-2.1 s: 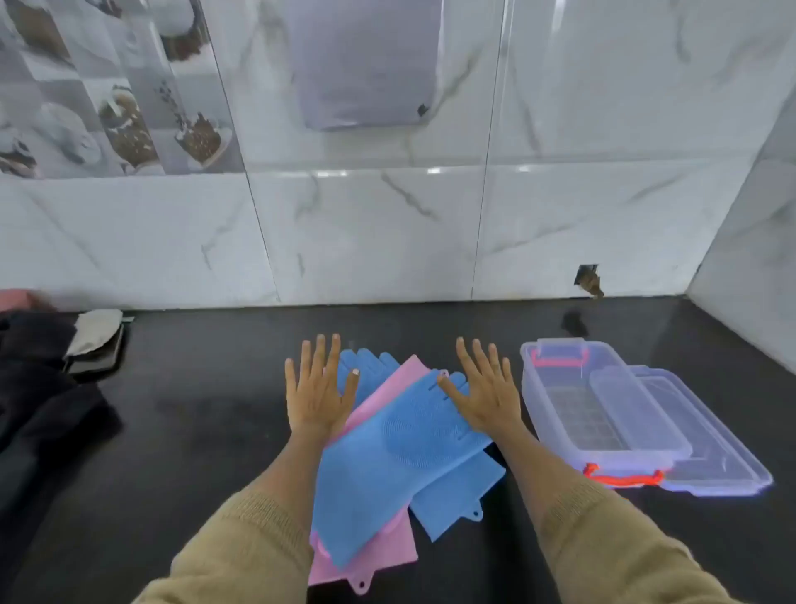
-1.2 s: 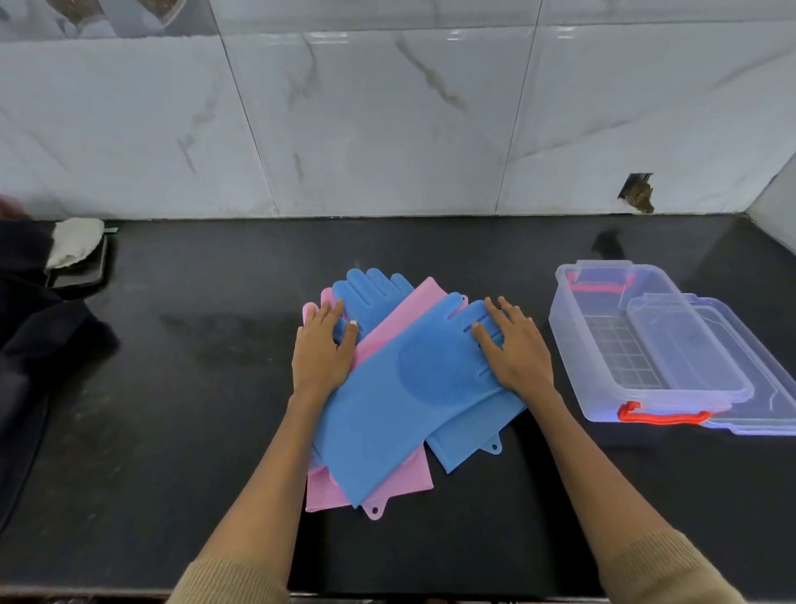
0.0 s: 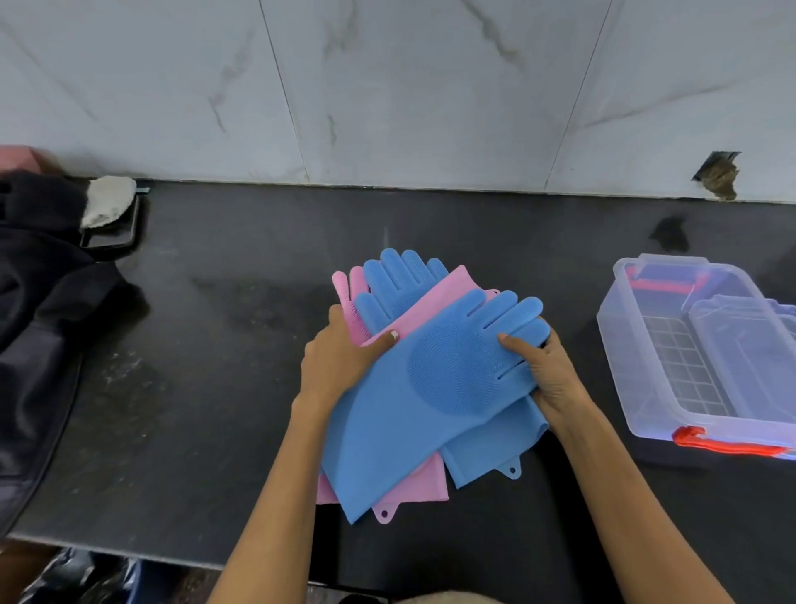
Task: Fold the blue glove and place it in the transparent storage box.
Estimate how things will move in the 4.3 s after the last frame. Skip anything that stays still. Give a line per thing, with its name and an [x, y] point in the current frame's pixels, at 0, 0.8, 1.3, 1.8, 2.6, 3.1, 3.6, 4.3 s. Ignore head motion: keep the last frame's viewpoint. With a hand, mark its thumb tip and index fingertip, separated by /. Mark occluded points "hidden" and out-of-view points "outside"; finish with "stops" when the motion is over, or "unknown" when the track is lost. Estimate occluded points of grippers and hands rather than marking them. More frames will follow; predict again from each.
blue silicone glove: [420, 394] [180, 382] [156, 383] [220, 400] [393, 405] [372, 398] [352, 405] [352, 405]
blue silicone glove: [473, 430] [232, 406] [208, 385] [208, 385] [208, 385] [208, 385] [208, 385] [217, 375]
pink silicone glove: [417, 318] [188, 312] [140, 381] [140, 381] [140, 381] [140, 381] [140, 381] [154, 370]
pink silicone glove: [400, 483] [169, 479] [104, 403] stops
left hand: [395, 329]/[355, 316] [164, 342]/[124, 327] [106, 376]/[104, 389] [189, 386]/[185, 400] [351, 386]/[349, 402] [314, 367]/[306, 385] [181, 391]/[187, 391] [218, 349]/[201, 322]
right hand: [496, 335]/[515, 316] [257, 328]/[289, 294] [255, 351]/[306, 300] [338, 322]/[338, 313] [457, 313]/[465, 305] [438, 296]/[447, 293] [263, 333]/[266, 333] [244, 328]/[256, 335]

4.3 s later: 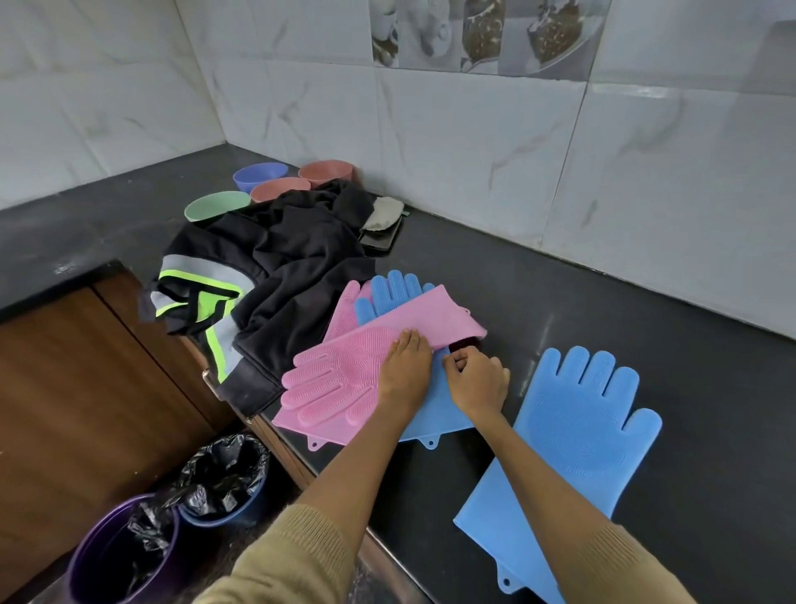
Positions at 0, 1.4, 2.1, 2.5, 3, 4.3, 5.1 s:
blue silicone glove: [560, 467] [560, 467] [575, 485] [570, 518] [582, 523] [582, 523] [602, 470]
blue silicone glove: [425, 380] [641, 426] outside outside outside stops
pink silicone glove: [377, 351] [345, 355] [386, 364] stops
left hand: [421, 357]/[417, 330] [398, 339]/[395, 301] [574, 430]/[565, 407] [532, 456]/[524, 427] [674, 519]/[619, 429] [577, 389]/[557, 356] [587, 417]/[570, 414]
right hand: [450, 351]/[453, 361] [676, 394]/[659, 410] outside outside [700, 530]/[757, 504] [699, 480]/[731, 449] [638, 459]/[660, 449]

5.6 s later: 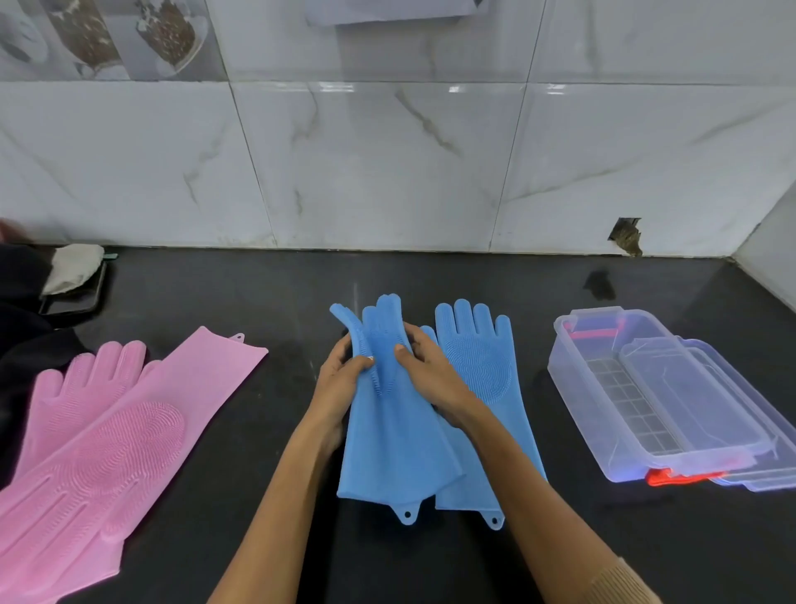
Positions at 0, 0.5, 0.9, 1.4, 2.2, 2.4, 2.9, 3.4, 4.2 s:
blue silicone glove: [392, 411] [474, 401] [473, 405] [478, 411] [408, 408] stops
blue silicone glove: [488, 411] [488, 411] [488, 411] [508, 411] [430, 418] [433, 418] [424, 423] [422, 431] [420, 419]
left hand: [372, 356]/[371, 326] [451, 362]/[450, 333] [433, 375]/[432, 385] [439, 390]/[429, 406] [370, 391]/[357, 403] [376, 397]/[363, 410] [373, 398]/[364, 408] [356, 412]/[372, 391] [342, 416]/[379, 392]
right hand: [394, 342]/[389, 322] [498, 353]/[502, 334] [512, 370]/[515, 370] [519, 376]/[523, 384] [443, 380]/[455, 389] [450, 379]/[457, 389] [447, 380]/[458, 387] [463, 412]/[443, 392] [472, 413]/[449, 408]

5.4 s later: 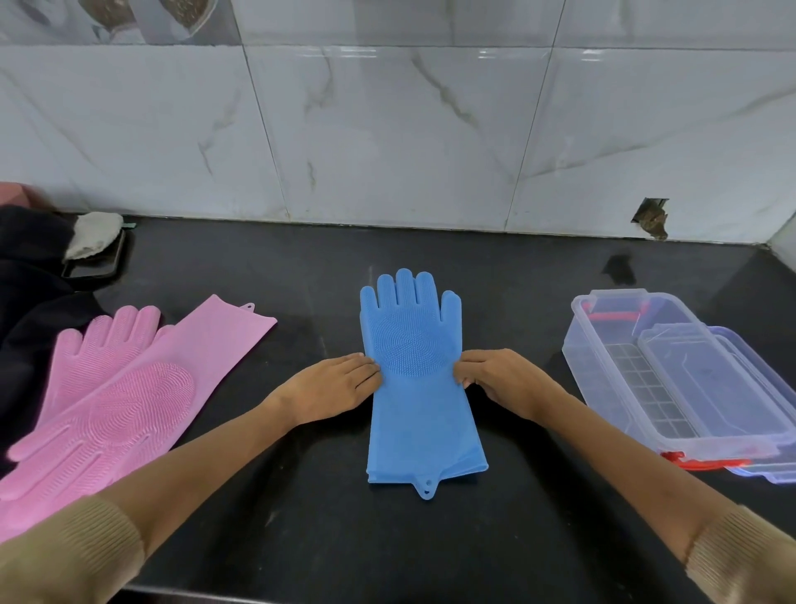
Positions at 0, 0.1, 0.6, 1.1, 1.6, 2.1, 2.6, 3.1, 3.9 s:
blue silicone glove: [417, 384] [419, 381] [411, 316] [411, 317] [414, 318] [411, 317] [412, 322] [414, 344] [653, 328]
blue silicone glove: [418, 389] [420, 386] [411, 316] [411, 317] [414, 318] [411, 317] [412, 322] [414, 344] [653, 328]
left hand: [353, 389]/[385, 367] [375, 389]/[386, 368] [371, 333]/[366, 342] [369, 316]/[361, 333] [376, 314]/[360, 316] [376, 305]/[357, 296] [376, 311]/[355, 298] [382, 334]/[374, 324] [627, 305]/[602, 274]
right hand: [474, 378]/[455, 383] [474, 370]/[459, 378] [454, 319]/[464, 340] [459, 340]/[460, 340] [454, 309]/[459, 335] [449, 303]/[454, 292] [451, 305]/[451, 290] [454, 326]/[448, 313] [755, 315]/[744, 292]

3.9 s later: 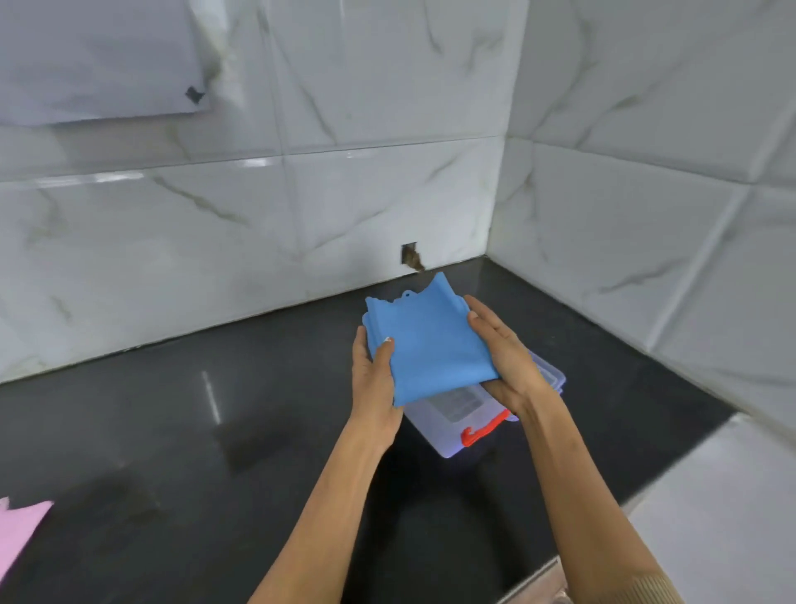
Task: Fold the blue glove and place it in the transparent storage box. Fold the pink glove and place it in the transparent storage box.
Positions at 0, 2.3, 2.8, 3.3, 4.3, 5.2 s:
blue silicone glove: [427, 342] [434, 374] stops
blue silicone glove: [427, 342] [434, 374] stops
pink silicone glove: [17, 529] [17, 529] [17, 529] [17, 529] [175, 494] [253, 492]
right hand: [465, 315]/[458, 300] [364, 308]/[372, 277] [130, 520]/[136, 482] [4, 593]/outside [263, 522]/[254, 494] [295, 430]/[304, 445]

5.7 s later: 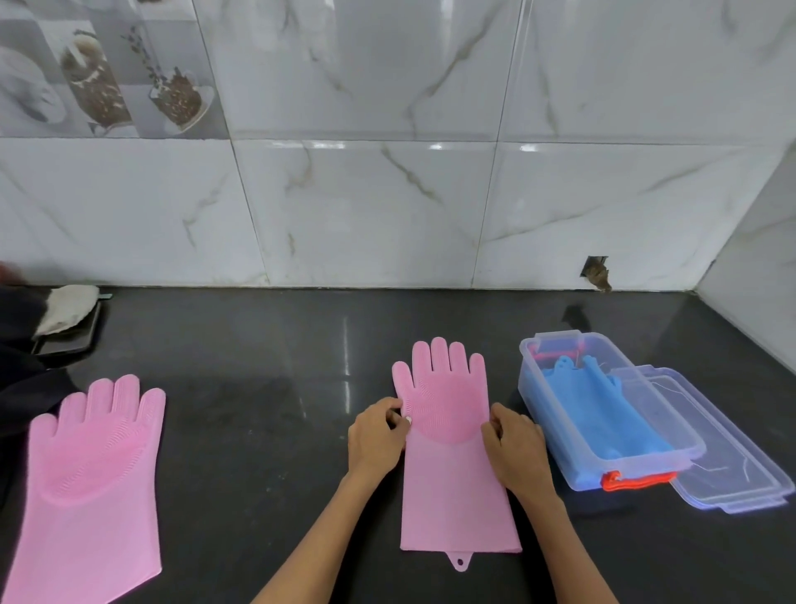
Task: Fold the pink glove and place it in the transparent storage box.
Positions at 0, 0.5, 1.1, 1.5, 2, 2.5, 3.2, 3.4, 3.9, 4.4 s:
pink silicone glove: [450, 451] [439, 440] [439, 440] [439, 440] [439, 440] [439, 440] [446, 444] [446, 442] [404, 388] [339, 450]
pink silicone glove: [90, 498] [90, 498] [110, 497] [201, 482] [341, 450] stops
left hand: [405, 416]/[406, 408] [291, 415]/[287, 413] [32, 553]/[28, 539] [143, 479]/[140, 481] [296, 433]/[301, 440] [296, 432]/[304, 432] [411, 426]/[401, 422] [422, 419]/[406, 410] [379, 351]/[390, 309] [310, 422]/[304, 426]
right hand: [485, 417]/[486, 428] [397, 391]/[407, 409] [148, 457]/[162, 467] [247, 438]/[252, 452] [386, 423]/[388, 436] [390, 415]/[391, 429] [467, 410]/[490, 403] [459, 404]/[472, 395] [415, 335]/[410, 312] [377, 414]/[382, 412]

